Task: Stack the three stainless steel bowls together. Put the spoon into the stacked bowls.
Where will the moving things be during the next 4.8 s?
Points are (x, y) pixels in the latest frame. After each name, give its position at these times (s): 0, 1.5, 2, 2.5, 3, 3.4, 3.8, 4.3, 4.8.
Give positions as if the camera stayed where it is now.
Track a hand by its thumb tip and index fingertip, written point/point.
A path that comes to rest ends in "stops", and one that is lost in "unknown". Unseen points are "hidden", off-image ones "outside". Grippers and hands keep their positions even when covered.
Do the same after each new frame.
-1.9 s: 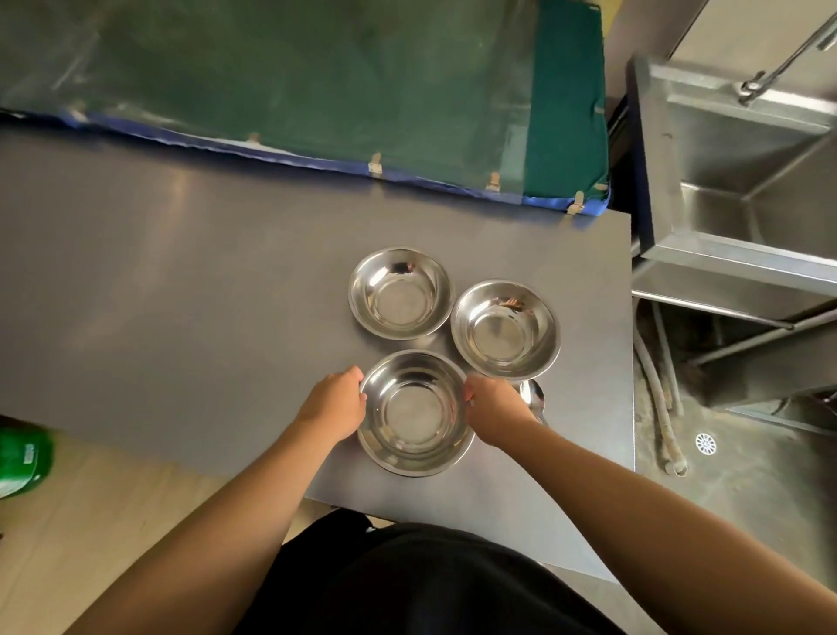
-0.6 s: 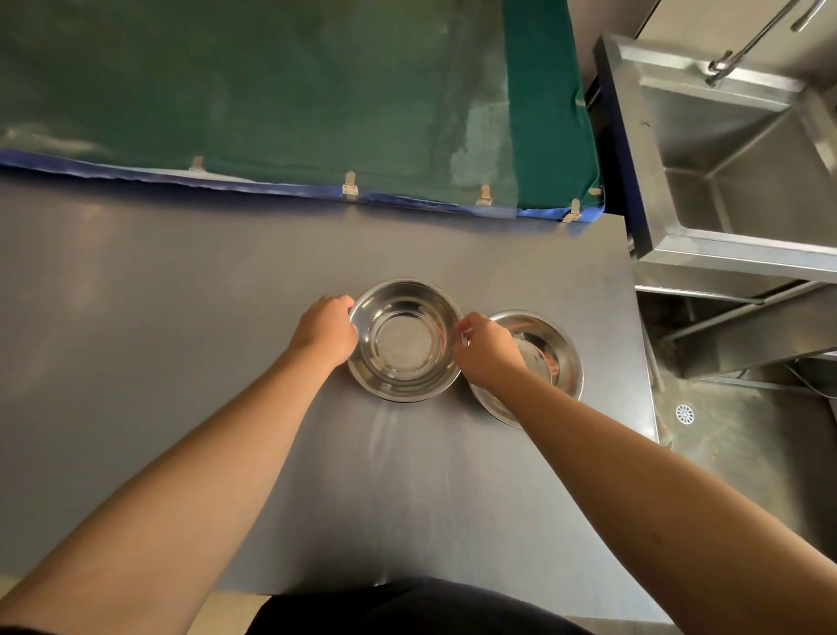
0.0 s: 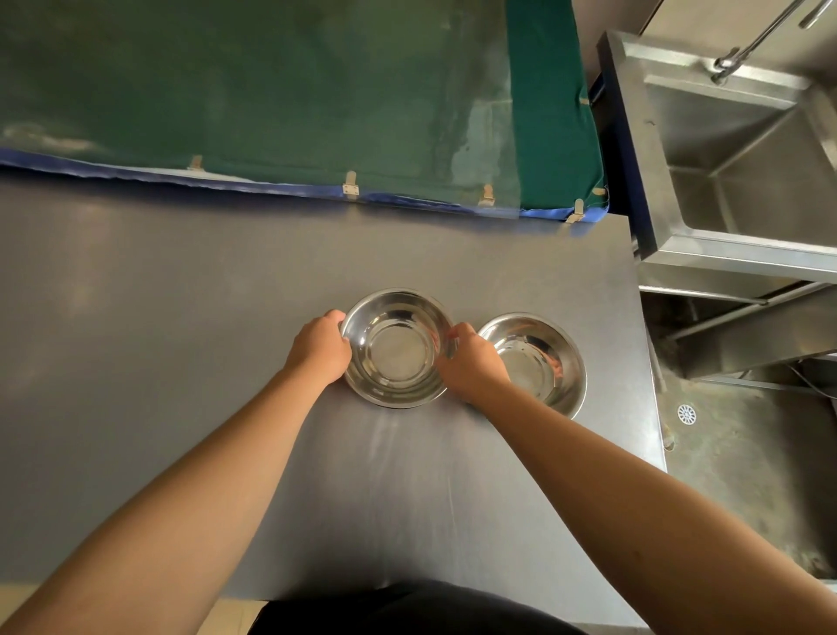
stainless steel bowl: (399, 348) (528, 370) (526, 374) (527, 375) (524, 383) (516, 395) (508, 410) stops
metal spoon: (605, 479) (605, 479) (605, 479) (608, 476) (644, 504) (612, 445) (543, 446) (532, 439) (542, 451)
left hand: (336, 337)/(346, 328) (479, 356)/(477, 346) (478, 367)/(471, 335) (468, 383)/(469, 344) (466, 398)/(471, 362) (458, 409)/(464, 373) (448, 423)/(457, 378) (451, 419)/(456, 383) (478, 413)/(454, 377)
right hand: (444, 355)/(449, 334) (579, 376)/(574, 380) (580, 391)/(587, 377) (580, 477)/(579, 469) (614, 493)/(609, 496) (575, 422)/(571, 431) (521, 428)/(523, 444) (524, 427)/(516, 425) (544, 426)/(555, 418)

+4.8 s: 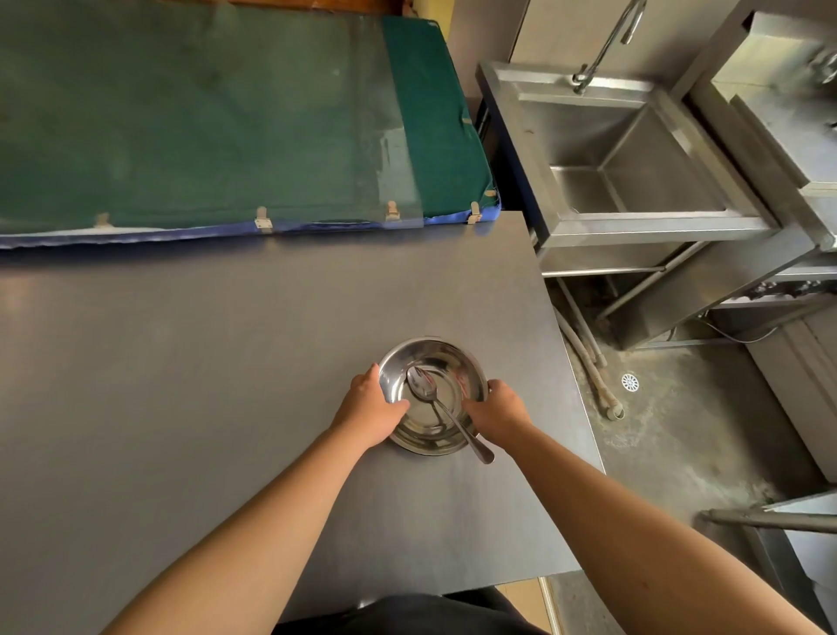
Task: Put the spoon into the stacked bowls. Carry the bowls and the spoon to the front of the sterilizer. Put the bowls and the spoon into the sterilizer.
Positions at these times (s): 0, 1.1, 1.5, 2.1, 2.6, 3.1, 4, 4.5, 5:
stainless steel bowl: (432, 394) (603, 479) outside outside outside hidden hidden hidden hidden
metal spoon: (447, 412) (644, 540) outside outside hidden hidden hidden hidden hidden
left hand: (406, 402)/(382, 375) (581, 459)/(571, 451) outside outside outside unknown
right hand: (470, 403)/(481, 395) (659, 519)/(664, 525) outside outside unknown

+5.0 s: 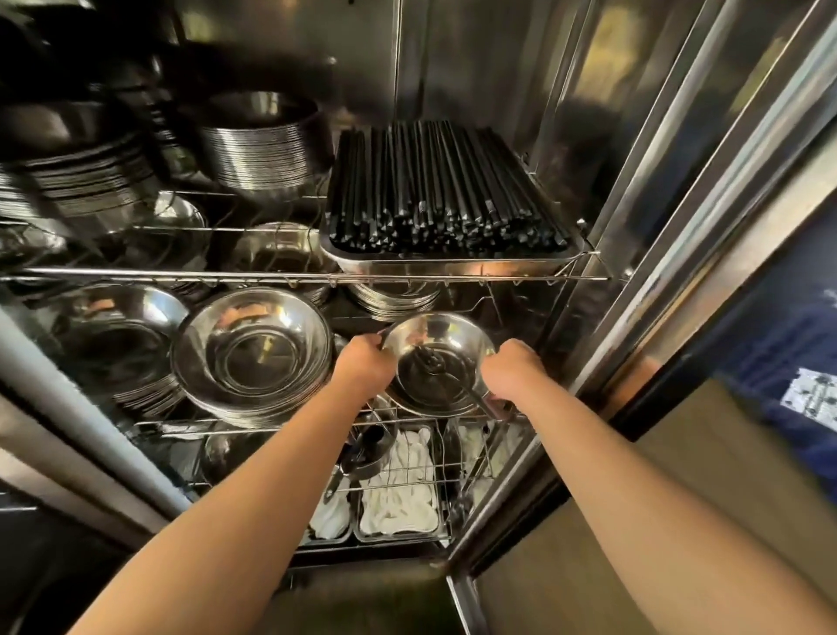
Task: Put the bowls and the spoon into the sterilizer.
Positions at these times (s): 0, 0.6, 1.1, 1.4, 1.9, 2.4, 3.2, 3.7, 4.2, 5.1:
metal spoon: (459, 381) (458, 371) (448, 369) (448, 367) (419, 380) (408, 472) (365, 455) (358, 461) hidden hidden
left hand: (392, 342)/(391, 355) (408, 339)/(402, 358) (398, 388)/(382, 355) (367, 458)/(350, 396) (351, 474)/(337, 406) (346, 479)/(334, 405) (334, 477)/(334, 405) (340, 485)/(335, 405) (348, 478)/(337, 403) (428, 428)/(394, 360)
right hand: (492, 363)/(496, 360) (477, 359)/(495, 349) (456, 374)/(465, 365) (461, 381)/(462, 382) (433, 387)/(429, 399) (419, 486)/(415, 480) (385, 465)/(385, 462) (346, 467)/(361, 472) (380, 484)/(380, 476) (444, 402)/(487, 353)

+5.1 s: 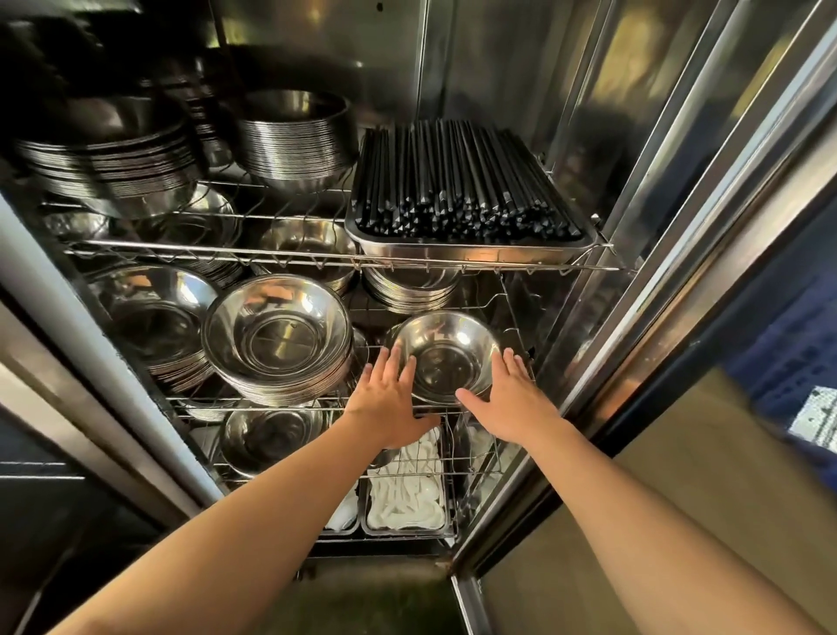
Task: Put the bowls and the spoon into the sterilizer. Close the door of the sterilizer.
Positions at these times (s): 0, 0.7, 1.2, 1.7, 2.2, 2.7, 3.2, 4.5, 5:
stainless steel bowl: (445, 356) (429, 357) (420, 359) stops
glass sterilizer door with metal frame and handle: (719, 439) (719, 439) (719, 439) (719, 439) (719, 439) (719, 439) (719, 439) outside (419, 553)
left hand: (440, 415)/(409, 349) (416, 399)/(383, 349) (402, 402)/(374, 350) (403, 416)/(390, 371) (533, 495)/(522, 454) unknown
right hand: (456, 390)/(499, 346) (437, 398)/(483, 354) (427, 402)/(471, 355) (450, 413)/(472, 377) (565, 523)/(576, 516) unknown

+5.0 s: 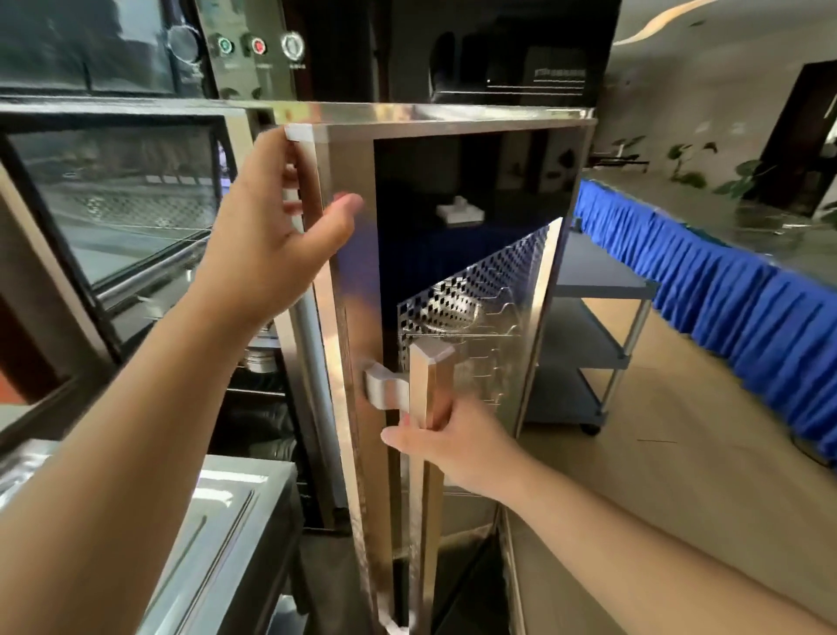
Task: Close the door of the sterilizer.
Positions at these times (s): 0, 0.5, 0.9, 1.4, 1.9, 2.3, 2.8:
glass sterilizer door with metal frame and handle: (445, 354) (446, 305) (454, 299) (454, 296) (455, 296) (450, 290) (448, 291)
left hand: (354, 196)/(330, 170) (245, 165)/(232, 136) (251, 211)/(236, 185) (275, 274)/(256, 251) (282, 282)/(263, 258) (277, 287)/(264, 262) (280, 291)/(264, 259)
right hand: (384, 433)/(416, 450) (274, 348)/(297, 364) (271, 312)/(270, 313) (273, 312)/(280, 313) (282, 301)/(287, 305) (285, 293)/(286, 298) (281, 292)/(278, 296)

